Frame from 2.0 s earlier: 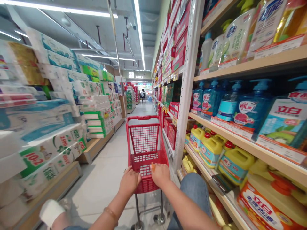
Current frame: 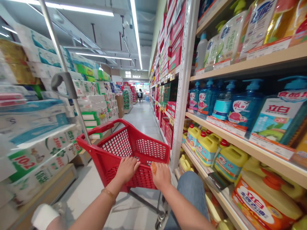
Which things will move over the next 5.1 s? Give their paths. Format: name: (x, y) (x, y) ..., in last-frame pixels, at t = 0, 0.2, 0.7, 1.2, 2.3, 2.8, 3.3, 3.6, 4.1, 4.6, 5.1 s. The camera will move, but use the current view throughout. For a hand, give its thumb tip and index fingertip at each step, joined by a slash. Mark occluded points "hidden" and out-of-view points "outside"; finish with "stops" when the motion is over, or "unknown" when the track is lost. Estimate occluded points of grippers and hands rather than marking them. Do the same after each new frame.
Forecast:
small red shopping cart: (129, 158) (127, 157) (124, 162) (127, 163) (129, 161) (131, 158) (129, 160) (125, 153) (127, 155) (130, 155) (131, 158)
orange cleaning cloth: (153, 168) (158, 162) (159, 156) (150, 156) (139, 153) (133, 153) (138, 155) (136, 163) (139, 151) (145, 150) (139, 148)
left hand: (138, 161)/(134, 164) (133, 159)/(128, 161) (129, 160)/(124, 162) (127, 160)/(121, 162) (103, 159)/(96, 169) (103, 163)/(104, 171) (111, 161)/(112, 171) (128, 158)/(128, 167) (118, 146)/(119, 148) (119, 148)/(118, 152) (124, 153)/(126, 155)
right hand: (153, 166)/(153, 164) (157, 160)/(157, 163) (158, 155)/(159, 156) (147, 156)/(149, 155) (137, 154)/(137, 153) (131, 153)/(130, 154) (134, 156)/(132, 150) (133, 164)/(139, 149) (136, 151)/(136, 151) (144, 151)/(144, 149) (136, 154)/(138, 144)

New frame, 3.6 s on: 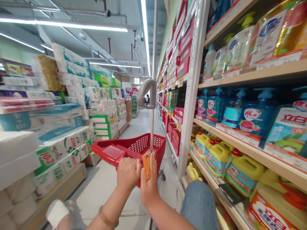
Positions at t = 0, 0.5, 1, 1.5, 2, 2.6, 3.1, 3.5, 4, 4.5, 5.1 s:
small red shopping cart: (136, 156) (138, 157) (140, 158) (141, 161) (140, 161) (142, 162) (144, 160) (143, 159) (141, 161) stops
orange cleaning cloth: (146, 166) (149, 155) (154, 154) (149, 152) (143, 153) (141, 156) (151, 152) (148, 158) (154, 154) (152, 152) (161, 148)
left hand: (139, 161)/(138, 169) (130, 149)/(130, 150) (130, 151)/(129, 154) (135, 155)/(137, 158) (135, 159)/(131, 167) (136, 161)/(134, 171) (137, 158)/(143, 162) (142, 154)/(145, 159) (140, 152)/(141, 157) (139, 154)/(137, 159) (135, 159)/(133, 164)
right hand: (144, 166)/(149, 153) (147, 154)/(146, 155) (153, 155)/(153, 153) (146, 157)/(148, 148) (142, 157)/(145, 148) (142, 157)/(144, 147) (147, 154)/(147, 149) (146, 157)/(148, 157) (153, 155)/(156, 155) (155, 155)/(156, 152) (161, 152)/(161, 147)

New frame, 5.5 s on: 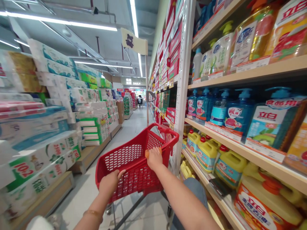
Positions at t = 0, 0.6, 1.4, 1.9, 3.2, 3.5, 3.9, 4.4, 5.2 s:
small red shopping cart: (135, 164) (139, 164) (140, 162) (140, 162) (135, 160) (131, 162) (128, 162) (125, 166) (128, 170)
orange cleaning cloth: (147, 154) (138, 169) (142, 176) (145, 184) (155, 176) (153, 174) (157, 171) (152, 167) (146, 163)
left hand: (125, 170)/(119, 176) (126, 182)/(122, 189) (133, 191)/(126, 193) (132, 188)/(125, 192) (147, 180)/(143, 175) (147, 173)/(142, 174) (140, 171)/(135, 171) (136, 168)/(130, 169) (130, 167)/(127, 170)
right hand: (147, 159)/(147, 154) (140, 169)/(139, 162) (143, 178)/(143, 174) (145, 187)/(144, 181) (154, 174)/(153, 174) (154, 173)/(154, 173) (157, 173)/(156, 169) (152, 167)/(153, 165) (143, 165)/(143, 160)

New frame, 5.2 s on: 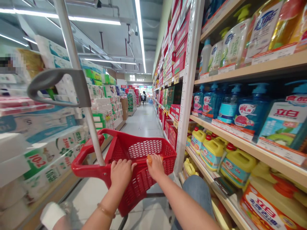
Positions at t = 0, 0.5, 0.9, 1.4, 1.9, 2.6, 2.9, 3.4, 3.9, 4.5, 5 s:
small red shopping cart: (132, 166) (134, 167) (134, 165) (133, 163) (128, 160) (130, 160) (135, 163) (137, 164) (136, 164) (138, 165) (140, 164)
orange cleaning cloth: (150, 160) (144, 163) (137, 165) (144, 159) (148, 169) (125, 176) (146, 159) (144, 153) (133, 158) (141, 156) (145, 156)
left hand: (135, 164)/(131, 166) (94, 166)/(93, 171) (99, 171)/(100, 178) (115, 168)/(114, 177) (125, 166)/(127, 168) (124, 160)/(123, 161) (123, 157)/(124, 157) (138, 156)/(138, 158) (131, 160)/(131, 162) (129, 163)/(128, 173) (133, 162)/(137, 171)
right hand: (147, 162)/(147, 157) (144, 163)/(144, 157) (136, 166)/(134, 157) (141, 160)/(139, 153) (145, 168)/(148, 154) (128, 181)/(130, 156) (144, 167)/(147, 150) (145, 156)/(146, 147) (136, 160)/(136, 150) (140, 158)/(140, 148) (142, 158)/(141, 151)

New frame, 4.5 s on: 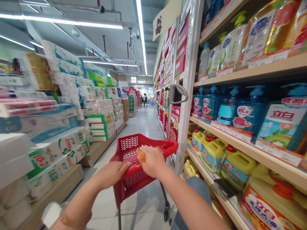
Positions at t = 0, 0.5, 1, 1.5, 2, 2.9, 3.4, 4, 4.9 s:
small red shopping cart: (138, 164) (140, 163) (139, 164) (139, 163) (135, 163) (135, 163) (140, 163) (143, 159) (144, 161)
orange cleaning cloth: (141, 155) (146, 155) (156, 154) (157, 157) (156, 153) (145, 157) (135, 169) (146, 165) (155, 176)
left hand: (130, 161)/(129, 171) (134, 160)/(137, 169) (139, 158)/(142, 156) (137, 156)/(141, 161) (139, 156)/(139, 164) (131, 166)/(128, 172) (126, 178)/(123, 185) (133, 187)/(129, 191) (136, 189)/(132, 192)
right hand: (140, 156)/(140, 147) (142, 157)/(142, 150) (153, 156)/(152, 152) (157, 160)/(156, 155) (158, 157)/(159, 153) (146, 161)/(147, 157) (138, 169)/(137, 165) (143, 167)/(144, 164) (154, 181)/(152, 173)

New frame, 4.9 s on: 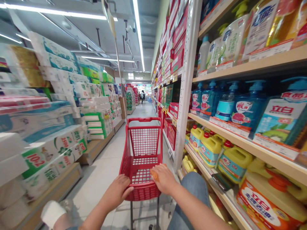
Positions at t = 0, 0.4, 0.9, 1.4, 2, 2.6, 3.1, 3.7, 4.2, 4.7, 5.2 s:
small red shopping cart: (143, 158) (142, 158) (137, 158) (131, 158) (125, 163) (127, 165) (130, 164) (136, 164) (136, 165) (133, 159) (126, 158)
orange cleaning cloth: (154, 174) (157, 174) (158, 172) (160, 169) (158, 164) (151, 163) (142, 161) (143, 159) (142, 158) (138, 155) hidden
left hand: (135, 187)/(131, 190) (141, 187)/(138, 190) (147, 184)/(143, 180) (142, 170)/(138, 169) (135, 165)/(130, 166) (132, 163)/(126, 164) (127, 161)/(121, 165) (130, 164)/(131, 160) (106, 166)/(102, 170) (111, 165)/(113, 172) (125, 161)/(128, 165)
right hand: (153, 178)/(151, 171) (156, 176)/(154, 170) (156, 172)/(154, 170) (158, 169)/(157, 170) (158, 165)/(157, 164) (151, 162)/(152, 157) (142, 159)/(143, 159) (141, 157)/(141, 157) (139, 156)/(139, 152) (135, 154)/(132, 151) unknown

